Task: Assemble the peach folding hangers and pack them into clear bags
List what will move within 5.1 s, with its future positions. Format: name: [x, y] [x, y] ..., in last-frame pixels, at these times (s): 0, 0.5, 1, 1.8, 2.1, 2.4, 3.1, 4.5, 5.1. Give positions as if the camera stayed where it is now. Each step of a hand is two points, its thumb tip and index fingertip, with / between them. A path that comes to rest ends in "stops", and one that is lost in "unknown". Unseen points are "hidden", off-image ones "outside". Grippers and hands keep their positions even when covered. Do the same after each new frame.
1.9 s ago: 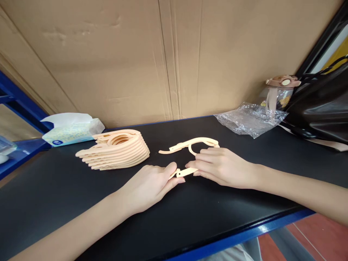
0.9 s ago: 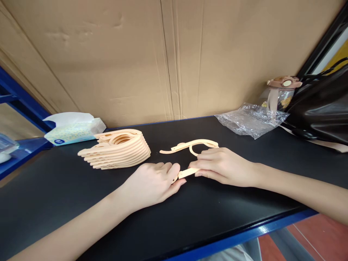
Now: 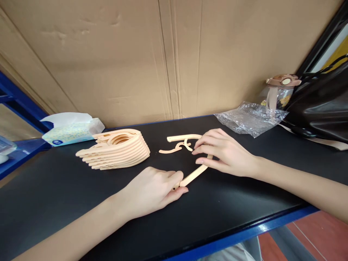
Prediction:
peach folding hanger: [200, 158] [201, 163] [200, 161] [199, 158] [202, 159] [202, 160] [190, 162] [185, 173] [176, 170]
left hand: [184, 188]/[173, 191] [187, 195]/[175, 195] [174, 180]/[186, 182] [172, 175]/[185, 179] [178, 187]/[185, 189] [186, 191]/[184, 187] [173, 166]/[171, 171] [181, 174]/[184, 171] [168, 164]/[177, 168]
right hand: [198, 162]/[196, 157] [195, 158]/[191, 152] [197, 151]/[193, 149] [198, 146]/[197, 142] [198, 148]/[197, 139] [198, 150]/[197, 143] [197, 162]/[192, 160] [196, 163]/[199, 164] [198, 153]/[186, 150]

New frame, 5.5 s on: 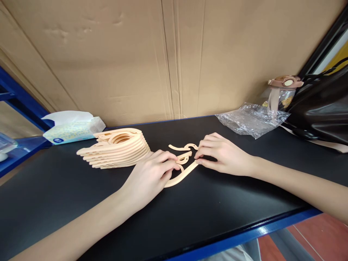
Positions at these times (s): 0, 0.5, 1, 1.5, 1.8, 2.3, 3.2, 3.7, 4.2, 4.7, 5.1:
small peach hanger arm piece: [184, 148] [184, 147] [191, 150] [199, 152] [197, 152] [199, 153] [196, 156] [198, 156] [199, 157] stops
left hand: [172, 166]/[179, 172] [165, 164]/[176, 169] [182, 176]/[183, 171] [183, 176]/[176, 183] [181, 174]/[176, 180] [182, 174]/[183, 175] [180, 173]/[182, 179] [182, 174]/[187, 174] stops
right hand: [198, 160]/[198, 161] [201, 151]/[196, 153] [205, 150]/[197, 155] [199, 157]/[200, 157] [197, 152]/[199, 154] [199, 152]/[201, 154] [197, 157]/[198, 164] [197, 161]/[200, 165] [195, 164]/[207, 166] stops

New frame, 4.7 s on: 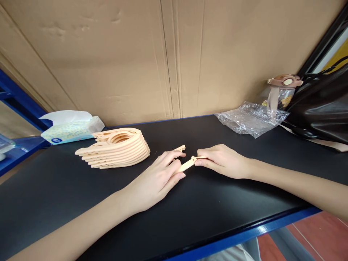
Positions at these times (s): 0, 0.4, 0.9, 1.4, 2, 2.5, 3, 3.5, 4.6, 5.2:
small peach hanger arm piece: [200, 157] [200, 158] [201, 159] [200, 160] [200, 161] [203, 163] [204, 156] [196, 144] [192, 161] [187, 166]
left hand: [183, 174]/[187, 174] [184, 175]/[188, 172] [184, 175]/[190, 170] [183, 175]/[189, 173] [183, 173]/[188, 172] [183, 174]/[186, 178] [175, 167]/[186, 160] [177, 168]/[180, 158] [182, 173]/[177, 151] [182, 174]/[180, 151]
right hand: [194, 163]/[207, 166] [194, 162]/[206, 166] [195, 162]/[209, 165] [195, 163]/[208, 166] [196, 164]/[205, 166] [197, 166]/[206, 166] [205, 159]/[204, 163] [205, 152]/[204, 158] [198, 177]/[195, 167] [199, 176]/[195, 173]

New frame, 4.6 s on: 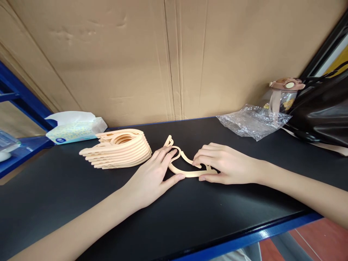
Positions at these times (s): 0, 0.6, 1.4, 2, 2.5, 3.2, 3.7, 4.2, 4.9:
peach folding hanger: [182, 163] [181, 164] [185, 162] [190, 165] [191, 166] [189, 176] [187, 169] [186, 170] [186, 174]
small peach hanger arm piece: [194, 163] [189, 168] [191, 161] [195, 163] [197, 164] hidden hidden hidden hidden
left hand: [184, 175]/[179, 152] [184, 175]/[182, 152] [169, 162]/[182, 153] [175, 167]/[184, 156] [178, 170]/[186, 161] [191, 197]/[185, 158] [188, 190]/[183, 149] [187, 188]/[184, 150] [184, 187]/[187, 153]
right hand: [200, 179]/[197, 169] [201, 178]/[197, 175] [204, 161]/[191, 162] [203, 158]/[196, 159] [206, 156]/[195, 159] [197, 163]/[190, 155] [198, 163]/[205, 169] [197, 170]/[204, 172] [198, 174]/[205, 173]

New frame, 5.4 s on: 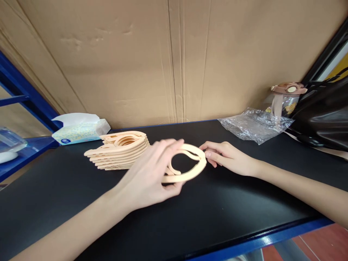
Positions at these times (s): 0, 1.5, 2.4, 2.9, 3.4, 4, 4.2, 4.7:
peach folding hanger: [182, 163] [119, 139] stops
clear plastic bag: [254, 126] [254, 126] [254, 126] [256, 123] [241, 118] [213, 151] [215, 151] [219, 159]
left hand: [178, 175]/[184, 144] [128, 144]/[129, 129] [182, 185]/[190, 166] [182, 186]/[189, 167] [183, 185]/[189, 164] [179, 168]/[181, 145] [176, 161]/[180, 145] [174, 157]/[178, 144]
right hand: [204, 153]/[198, 156] [203, 167]/[200, 166] [204, 168]/[200, 165] [229, 131]/[236, 132] [246, 123]/[242, 126] [204, 193]/[190, 188] [205, 185]/[202, 183] [206, 196]/[205, 195]

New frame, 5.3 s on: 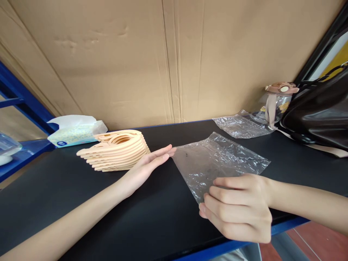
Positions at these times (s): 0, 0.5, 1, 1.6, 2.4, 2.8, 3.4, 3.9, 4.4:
peach folding hanger: [114, 139] [114, 139] [114, 139] [114, 139] [114, 139] [114, 139] [117, 139] [135, 130] [184, 167]
clear plastic bag: [216, 165] [213, 171] [206, 173] [202, 175] [199, 180] [196, 185] stops
left hand: [169, 154]/[174, 145] [176, 168]/[173, 144] [172, 178]/[176, 155] unknown
right hand: [203, 209]/[212, 211] outside/[189, 211] [222, 143]/[227, 148] [207, 162]/[215, 171] [211, 153]/[215, 161] [214, 166]/[208, 164] [211, 149]/[219, 153] [212, 139]/[208, 144] [199, 158]/[199, 166]

